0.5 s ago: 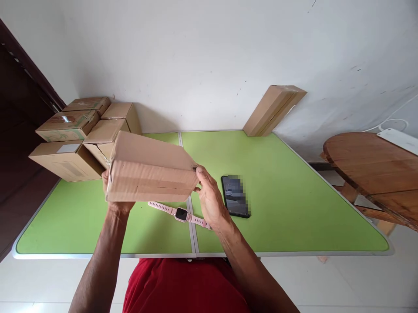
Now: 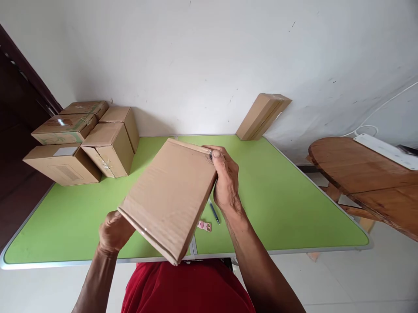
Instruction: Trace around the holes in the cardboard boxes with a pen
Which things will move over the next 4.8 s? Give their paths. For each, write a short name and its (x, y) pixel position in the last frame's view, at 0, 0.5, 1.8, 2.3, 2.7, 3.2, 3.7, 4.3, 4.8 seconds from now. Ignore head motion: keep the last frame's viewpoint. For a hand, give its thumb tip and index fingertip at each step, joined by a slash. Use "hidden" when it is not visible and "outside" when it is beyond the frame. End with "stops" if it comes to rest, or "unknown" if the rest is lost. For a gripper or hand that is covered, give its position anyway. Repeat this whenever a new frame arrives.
wide cardboard box with corner hole: (170, 198) (157, 197) (190, 246) (190, 249) (188, 244) (187, 239) (183, 242) (183, 240) (178, 236)
clear pen with black grip: (214, 212) (214, 212) (214, 212) (214, 212) (217, 198) (219, 189) (259, 232) (270, 232) (222, 172)
right hand: (212, 149)/(201, 154) (178, 167)/(185, 139) (188, 213)/(185, 181) (179, 223)/(182, 184) (191, 192)/(191, 183) (218, 197)/(217, 200) (214, 219)/(203, 212) (222, 216)/(214, 218) (216, 178)/(216, 186)

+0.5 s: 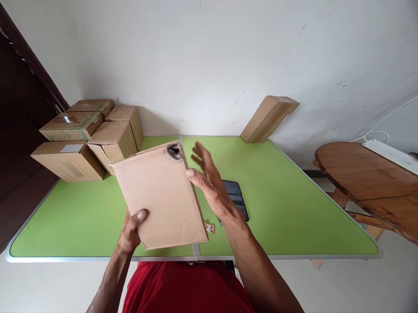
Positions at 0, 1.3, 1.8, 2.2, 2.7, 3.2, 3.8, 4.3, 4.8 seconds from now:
wide cardboard box with corner hole: (161, 197) (195, 247) (195, 250) (193, 245) (191, 240) (188, 243) (187, 241) (182, 236) (181, 235)
clear pen with black grip: (226, 207) (226, 207) (226, 207) (224, 197) (223, 190) (269, 235) (280, 236) (224, 173) (208, 187)
left hand: (144, 210)/(147, 201) (199, 211)/(190, 183) (187, 221)/(186, 188) unknown
right hand: (185, 167)/(191, 140) (194, 214)/(189, 182) (185, 224)/(187, 185) (196, 193)/(195, 184) (222, 199)/(221, 202) (221, 221)/(211, 212) (229, 218)/(221, 219) (220, 179)/(219, 188) (217, 191)/(221, 189)

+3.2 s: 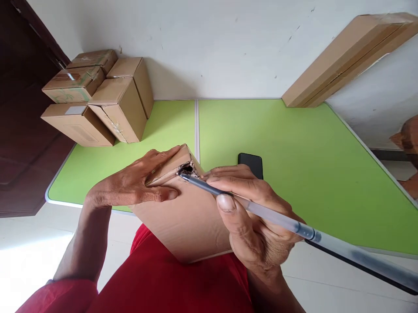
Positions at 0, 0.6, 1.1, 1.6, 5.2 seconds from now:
wide cardboard box with corner hole: (183, 211) (183, 209) (180, 204) (178, 202) (185, 209)
clear pen with black grip: (287, 223) (306, 226) (244, 142) (222, 159) (227, 165)
left hand: (179, 195)/(180, 148) (181, 192)/(178, 148) (169, 181)/(165, 145) (169, 179)/(166, 145) (175, 188)/(173, 147)
right hand: (220, 196)/(204, 185) (232, 193)/(219, 194) (236, 149)/(234, 159) (230, 163)/(237, 162) (253, 149)/(254, 157)

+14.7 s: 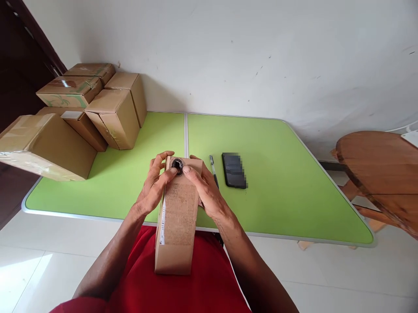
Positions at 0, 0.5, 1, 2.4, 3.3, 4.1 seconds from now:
clear pen with black grip: (214, 171) (214, 171) (214, 171) (239, 189) (219, 150) (208, 175)

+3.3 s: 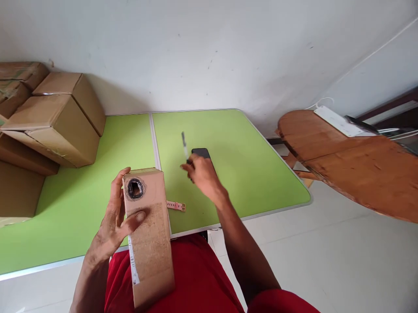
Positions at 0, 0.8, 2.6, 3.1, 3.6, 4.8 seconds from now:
long narrow cardboard box: (149, 237) (151, 237) hidden hidden (151, 235) outside
clear pen with black grip: (185, 150) (180, 176) stops
black smartphone: (202, 156) (203, 163) (131, 244) (155, 218) (205, 189) (179, 208)
right hand: (183, 164)/(185, 168) (199, 172)/(211, 168) (170, 221)/(142, 242) (184, 200)/(159, 211) (210, 177)/(192, 180) unknown

